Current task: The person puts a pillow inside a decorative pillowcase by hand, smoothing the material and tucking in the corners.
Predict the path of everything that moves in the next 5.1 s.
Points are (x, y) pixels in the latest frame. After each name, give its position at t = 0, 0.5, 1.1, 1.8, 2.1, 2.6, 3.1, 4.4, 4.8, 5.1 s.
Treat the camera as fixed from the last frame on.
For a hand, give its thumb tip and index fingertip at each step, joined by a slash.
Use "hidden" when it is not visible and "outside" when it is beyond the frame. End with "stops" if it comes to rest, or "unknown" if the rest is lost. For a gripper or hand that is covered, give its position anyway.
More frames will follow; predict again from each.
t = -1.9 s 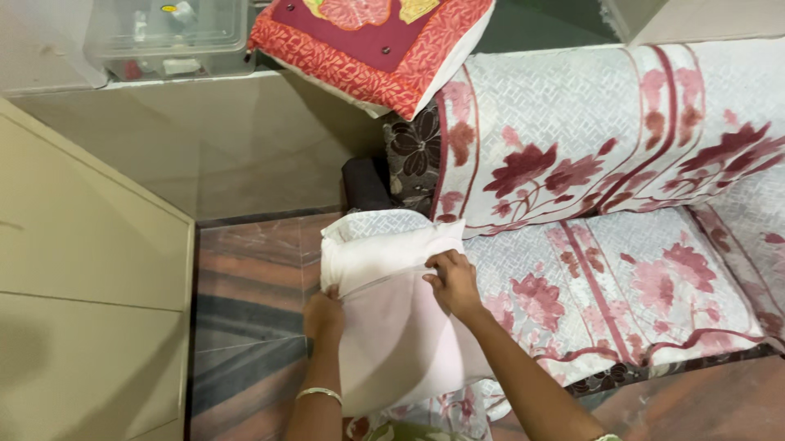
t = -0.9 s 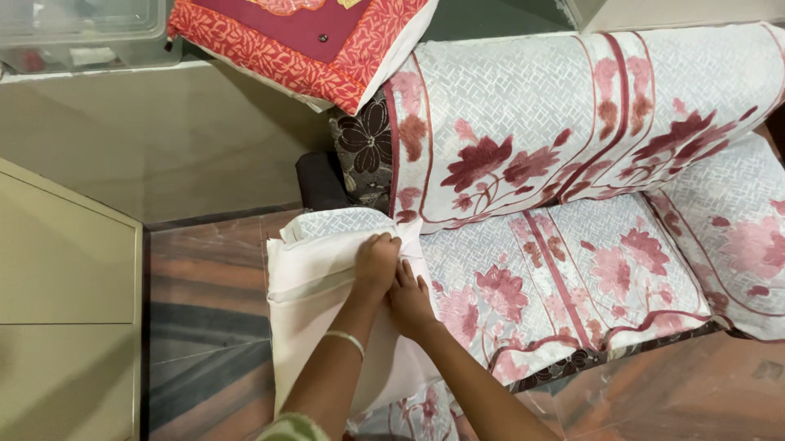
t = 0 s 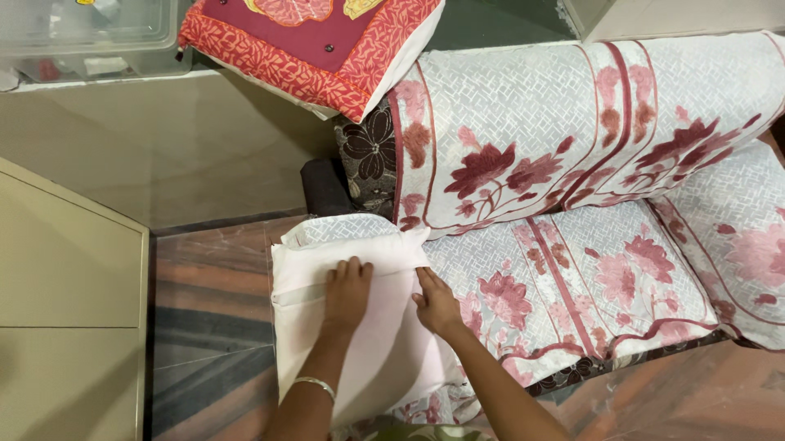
cushion in red camel-appliqué cover with white back: (358, 331) (350, 329) (366, 333) (364, 327) (367, 326) (367, 328) (362, 330) (362, 322) (378, 301) (383, 252)
left hand: (360, 280)/(363, 271) (304, 288)/(305, 280) (320, 295)/(314, 288) (312, 303)/(304, 299) (296, 303)/(287, 300) (293, 297)/(290, 298) (287, 311)/(288, 304) (293, 329)/(282, 333) (299, 298)/(290, 313) (321, 289)/(330, 289)
right hand: (417, 297)/(421, 267) (400, 300)/(390, 274) (349, 319)/(349, 282) (347, 326)/(331, 293) (333, 314)/(321, 287) (316, 326)/(306, 295) (316, 306)/(309, 283) (430, 313)/(446, 315) (432, 282)/(437, 278) (399, 279)/(425, 255)

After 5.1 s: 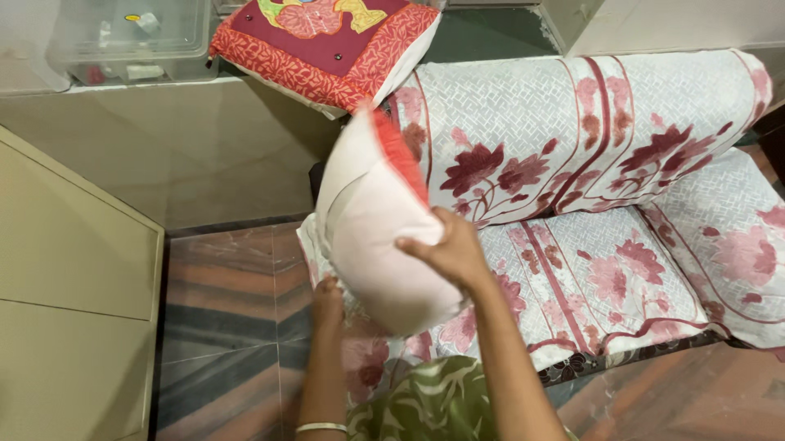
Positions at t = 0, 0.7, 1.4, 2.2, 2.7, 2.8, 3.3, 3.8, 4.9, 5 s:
cushion in red camel-appliqué cover with white back: (386, 233) (361, 261) (342, 238) (351, 268) (342, 275) (346, 275) (347, 279) (349, 278) (337, 285) (336, 283)
left hand: (329, 271)/(336, 274) (370, 246)/(310, 249) (291, 282)/(269, 234) (299, 300)/(277, 260) (247, 254)/(252, 257) (247, 256)/(253, 258) (283, 251)/(249, 234) (343, 292)/(327, 217) (337, 291)/(310, 234) (333, 286)/(311, 234)
right hand: (400, 244)/(423, 227) (393, 246)/(393, 222) (445, 219)/(438, 220) (421, 250)/(444, 232) (412, 224)/(432, 188) (411, 195)/(435, 156) (343, 245)/(345, 223) (359, 280)/(353, 220) (349, 282)/(334, 248) (346, 274)/(329, 241)

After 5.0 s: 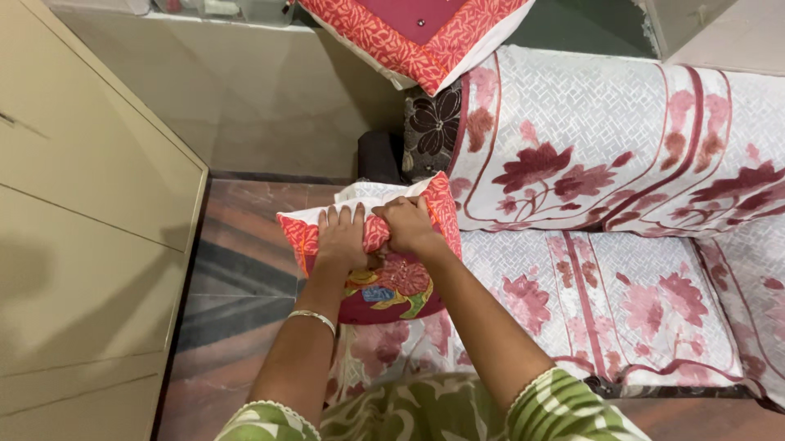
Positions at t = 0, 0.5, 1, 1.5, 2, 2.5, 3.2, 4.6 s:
cushion in red camel-appliqué cover with white back: (374, 257) (376, 242) (384, 229) (397, 261) (393, 260) (391, 257) (398, 254) (421, 234)
left hand: (370, 260)/(358, 203) (377, 236)/(349, 200) (369, 199)/(342, 200) (358, 262)/(328, 247) (388, 298)/(374, 226) (378, 264)/(376, 230) (393, 252)/(384, 236) (325, 191)/(338, 203)
right hand: (386, 251)/(375, 213) (447, 250)/(481, 244) (456, 253)/(459, 261) (408, 290)/(434, 257) (395, 301)/(443, 241) (402, 276)/(427, 240) (421, 262)/(428, 235) (537, 217)/(503, 214)

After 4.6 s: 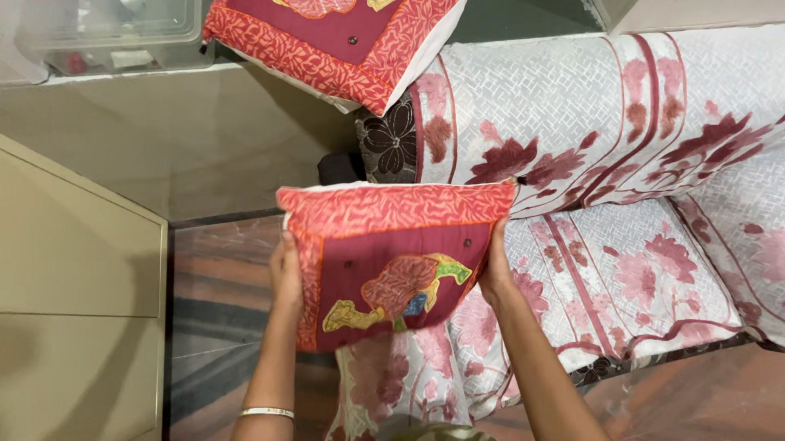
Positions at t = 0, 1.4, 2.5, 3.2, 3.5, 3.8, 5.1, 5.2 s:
cushion in red camel-appliqué cover with white back: (392, 260) (395, 300) (387, 314) (389, 303) (389, 311) (380, 310) (388, 289) (383, 290)
left hand: (285, 236)/(302, 243) (377, 344)/(382, 252) (372, 316)/(367, 292) (370, 321)/(371, 276) (362, 337)/(369, 276) (362, 345)/(359, 276) (334, 326)/(304, 276) (336, 329)/(306, 279)
right hand: (504, 223)/(472, 221) (416, 340)/(392, 255) (387, 346)/(384, 284) (385, 336)/(388, 270) (391, 313)/(390, 269) (494, 257)/(490, 234) (370, 326)/(355, 276) (361, 327)/(345, 275)

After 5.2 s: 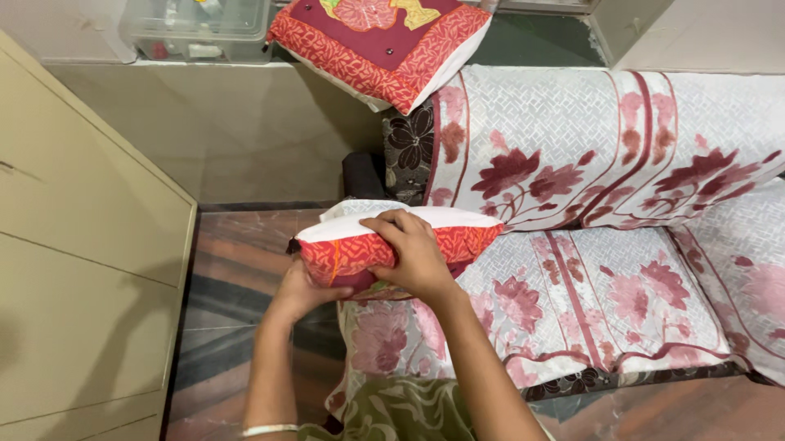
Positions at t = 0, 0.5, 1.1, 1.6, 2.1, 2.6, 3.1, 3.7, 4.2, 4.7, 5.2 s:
cushion in red camel-appliqué cover with white back: (395, 251) (394, 253) (395, 232) (399, 255) (393, 262) (400, 261) (395, 262) (387, 268) (389, 266) (387, 264) (387, 254)
left hand: (349, 288)/(326, 242) (343, 263)/(318, 238) (289, 220)/(285, 206) (332, 232)/(296, 195) (392, 227)/(371, 225) (401, 271)/(381, 209) (378, 285)/(380, 222) (372, 286)/(377, 239) (371, 280)/(377, 241) (372, 267)/(375, 236) (376, 273)/(372, 220)
right hand: (374, 272)/(366, 223) (476, 217)/(487, 211) (512, 197)/(511, 211) (457, 239)/(493, 235) (428, 252)/(469, 194) (425, 300)/(409, 213) (407, 303)/(405, 221) (405, 300)/(399, 237) (408, 297)/(397, 242) (406, 289)/(393, 235) (392, 273)/(392, 214)

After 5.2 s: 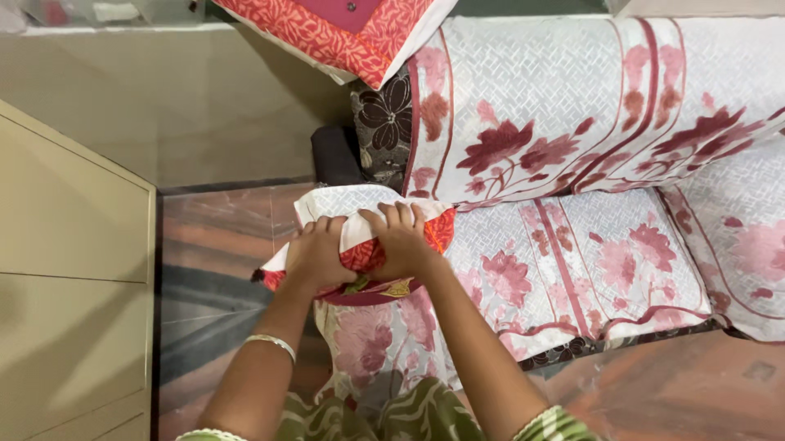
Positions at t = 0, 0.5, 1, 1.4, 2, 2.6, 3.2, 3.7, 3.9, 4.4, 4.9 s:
cushion in red camel-appliqué cover with white back: (362, 254) (360, 255) (338, 257) (400, 251) (396, 259) (363, 270) (373, 273) (362, 290) (364, 283) stops
left hand: (350, 277)/(342, 217) (350, 292)/(334, 221) (389, 293)/(351, 197) (367, 224)/(341, 202) (324, 258)/(299, 230) (323, 220)/(303, 181) (377, 231)/(368, 225) (361, 265)/(353, 247) (362, 256)/(353, 248) (365, 257)/(358, 238) (368, 270)/(357, 245)
right hand: (368, 274)/(364, 208) (441, 226)/(457, 201) (430, 206)/(436, 199) (357, 222)/(353, 194) (409, 245)/(422, 205) (380, 235)/(376, 218) (390, 234)/(392, 218) (374, 264)/(371, 236) (375, 257)/(371, 235) (378, 256)/(373, 233) (377, 264)/(371, 238)

